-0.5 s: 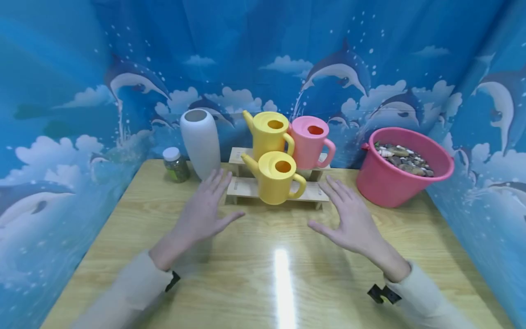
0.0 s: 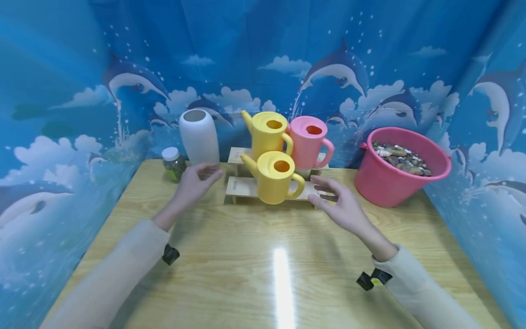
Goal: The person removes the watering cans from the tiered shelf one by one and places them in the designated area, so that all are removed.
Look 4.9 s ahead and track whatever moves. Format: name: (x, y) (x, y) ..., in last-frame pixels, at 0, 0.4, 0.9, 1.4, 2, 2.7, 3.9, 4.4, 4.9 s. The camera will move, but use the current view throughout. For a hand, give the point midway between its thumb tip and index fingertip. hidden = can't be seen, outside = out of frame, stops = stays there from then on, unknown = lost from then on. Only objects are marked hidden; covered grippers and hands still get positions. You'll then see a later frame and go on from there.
yellow watering can: (275, 178) (275, 178) (275, 179) (278, 186) (267, 225) (252, 236) stops
pink watering can: (308, 143) (308, 143) (308, 143) (308, 143) (308, 143) (308, 143) (308, 143) (306, 142) (327, 150)
left hand: (220, 167) (222, 162) (228, 159) stops
right hand: (310, 186) (299, 186) (298, 188) (301, 199) (292, 240) (273, 259) (336, 150) (325, 153) (346, 163)

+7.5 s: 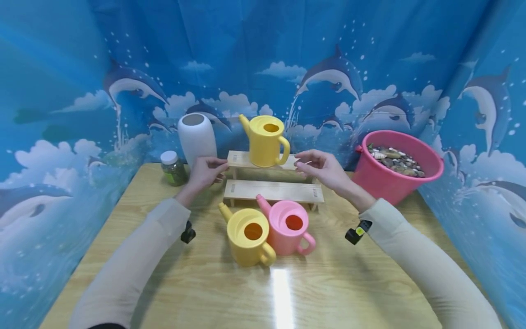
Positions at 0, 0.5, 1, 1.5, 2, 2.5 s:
yellow watering can: (265, 141) (266, 141) (270, 142) (297, 153) (336, 189) (343, 224)
right hand: (297, 161) (284, 150) (287, 153) (319, 166) (363, 210) (370, 244)

